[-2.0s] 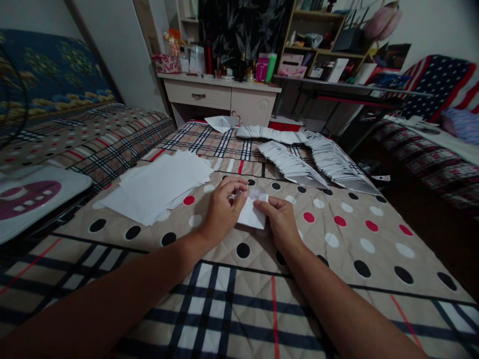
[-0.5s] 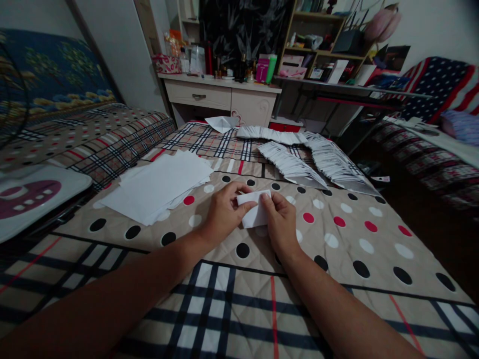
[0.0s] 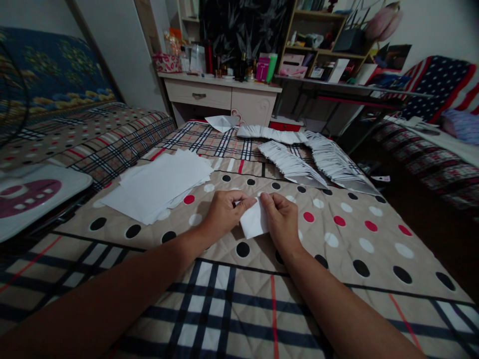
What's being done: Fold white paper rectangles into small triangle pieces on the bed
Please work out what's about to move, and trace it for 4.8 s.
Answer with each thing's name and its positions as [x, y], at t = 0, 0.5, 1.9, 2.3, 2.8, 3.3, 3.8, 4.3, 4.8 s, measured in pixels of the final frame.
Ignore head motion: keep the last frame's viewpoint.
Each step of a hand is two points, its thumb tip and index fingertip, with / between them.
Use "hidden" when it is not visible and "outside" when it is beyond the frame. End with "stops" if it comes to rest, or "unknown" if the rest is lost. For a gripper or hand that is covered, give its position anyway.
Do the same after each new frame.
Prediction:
small folded white paper: [254, 216] [252, 198] [249, 217] [255, 216] [252, 205] [254, 208] [260, 202] [263, 202] [248, 207]
left hand: [255, 200]/[252, 209] [254, 195]/[249, 197] [251, 199]/[242, 212] [250, 195]/[240, 210] [242, 187]/[242, 198] [239, 193]/[254, 190] [244, 204]/[250, 204] [252, 207]/[254, 206] [251, 199]/[247, 189]
right hand: [262, 193]/[263, 210] [258, 196]/[260, 202] [255, 199]/[259, 211] [267, 195]/[271, 214] [267, 194]/[264, 208] [259, 201]/[263, 203] [274, 191]/[275, 194] [274, 189]/[271, 194] [255, 200]/[257, 192]

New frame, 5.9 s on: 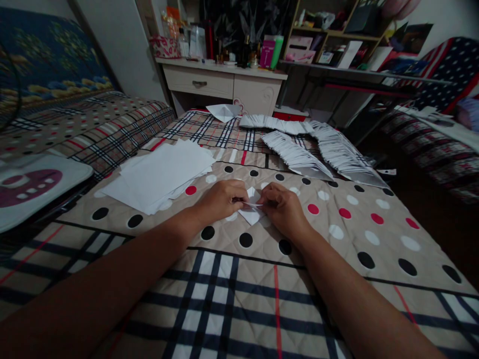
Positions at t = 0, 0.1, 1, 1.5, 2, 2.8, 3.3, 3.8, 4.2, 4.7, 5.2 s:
small folded white paper: [252, 210] [252, 211] [251, 212] [251, 209] [251, 208] [251, 205] [254, 203] [255, 202] [252, 195] [249, 189] [257, 189]
left hand: [245, 203]/[248, 206] [243, 202]/[248, 208] [240, 205]/[247, 216] [240, 204]/[247, 210] [240, 207]/[246, 217] [247, 210]/[246, 194] [251, 208]/[243, 203] [248, 199]/[246, 197] [240, 187]/[242, 184] [249, 185]/[244, 179] [263, 199]/[263, 192]
right hand: [263, 205]/[259, 206] [265, 205]/[258, 209] [269, 214]/[256, 219] [268, 211]/[256, 214] [263, 211]/[255, 219] [255, 210]/[259, 198] [253, 207]/[262, 205] [261, 201]/[259, 203] [262, 198]/[258, 191] [269, 190]/[266, 178] [263, 194]/[256, 193]

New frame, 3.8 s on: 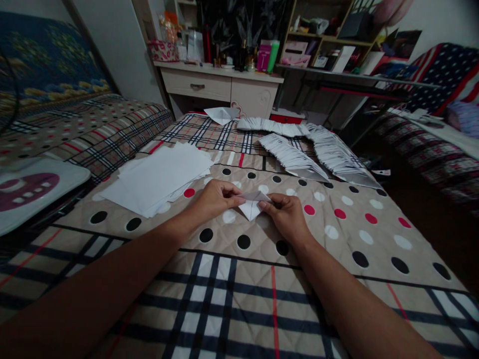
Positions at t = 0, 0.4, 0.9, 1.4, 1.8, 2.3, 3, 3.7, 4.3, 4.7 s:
small folded white paper: [252, 203] [249, 197] [246, 191] [254, 191] [255, 204] [252, 207] [251, 218] stops
left hand: [246, 201]/[244, 199] [238, 189]/[240, 186] [246, 188]/[241, 182] [260, 201]/[260, 194] [247, 185]/[249, 186] [252, 206]/[251, 196] [244, 210]/[249, 220] [243, 210]/[252, 216] [244, 212]/[249, 220] [244, 219]/[250, 227]
right hand: [258, 203]/[256, 205] [259, 199]/[255, 193] [266, 192]/[262, 180] [259, 196]/[253, 195] [261, 200]/[261, 204] [257, 207]/[260, 202] [268, 216]/[256, 220] [271, 219]/[259, 223] [271, 218]/[257, 220] [260, 218]/[261, 220]

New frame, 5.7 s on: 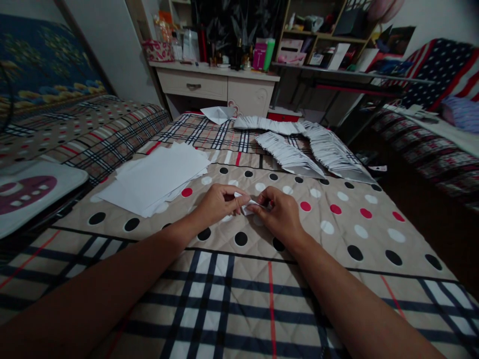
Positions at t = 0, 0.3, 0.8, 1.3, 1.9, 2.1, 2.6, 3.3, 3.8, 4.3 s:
small folded white paper: [249, 203] [248, 205] [249, 201] [246, 199] [254, 204] [258, 216] [259, 205] [256, 196] [262, 202] [255, 200]
left hand: [253, 200]/[251, 202] [250, 197]/[248, 205] [256, 199]/[249, 206] [249, 196]/[243, 200] [247, 200]/[242, 212] [250, 211]/[241, 221] [251, 198]/[240, 212] [248, 192]/[241, 208] [253, 213]/[266, 197] [256, 211]/[244, 206]
right hand: [250, 206]/[260, 206] [247, 207]/[258, 206] [249, 201]/[259, 204] [252, 200]/[253, 203] [252, 195]/[255, 201] [257, 193]/[268, 210] [267, 185]/[266, 202] [258, 192]/[251, 190] [255, 202]/[253, 198] [254, 200]/[255, 208]

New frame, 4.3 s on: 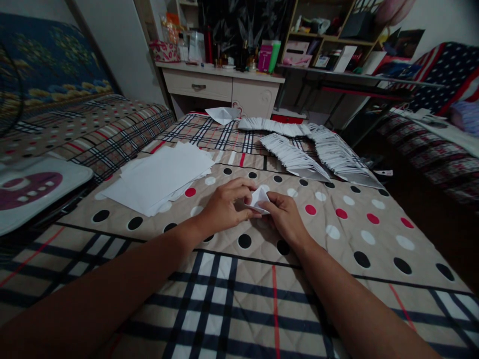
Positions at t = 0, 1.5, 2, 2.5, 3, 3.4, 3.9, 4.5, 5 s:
small folded white paper: [259, 201] [251, 212] [255, 197] [253, 194] [254, 198] [253, 205] [252, 202] [259, 192] [259, 193]
left hand: [260, 213]/[248, 208] [255, 197]/[257, 198] [253, 195]/[250, 202] [263, 207]/[256, 195] [252, 195]/[248, 205] [252, 193]/[246, 208] [259, 187]/[254, 197] [264, 180]/[263, 184] [263, 182]/[264, 185]
right hand: [259, 202]/[259, 210] [255, 198]/[263, 205] [260, 194]/[268, 201] [258, 196]/[262, 210] [250, 201]/[253, 206] [260, 195]/[261, 209] [255, 192]/[255, 193] [265, 185]/[263, 186] [266, 187]/[264, 184]

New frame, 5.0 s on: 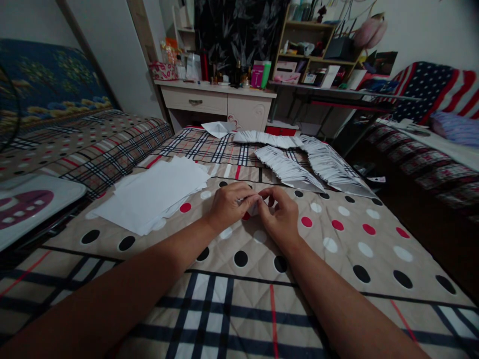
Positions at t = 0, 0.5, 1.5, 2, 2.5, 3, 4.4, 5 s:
left hand: [258, 197]/[259, 199] [249, 201]/[251, 203] [253, 219]/[246, 208] [255, 219]/[255, 204] [256, 217]/[259, 205] [254, 214]/[258, 211] [253, 209]/[253, 207] [256, 206]/[249, 204]
right hand: [261, 201]/[260, 198] [271, 205]/[268, 205] [276, 207]/[266, 204] [267, 213]/[260, 201] [262, 210]/[256, 204] [263, 210]/[261, 209] [260, 211]/[255, 209] [259, 208]/[270, 213]

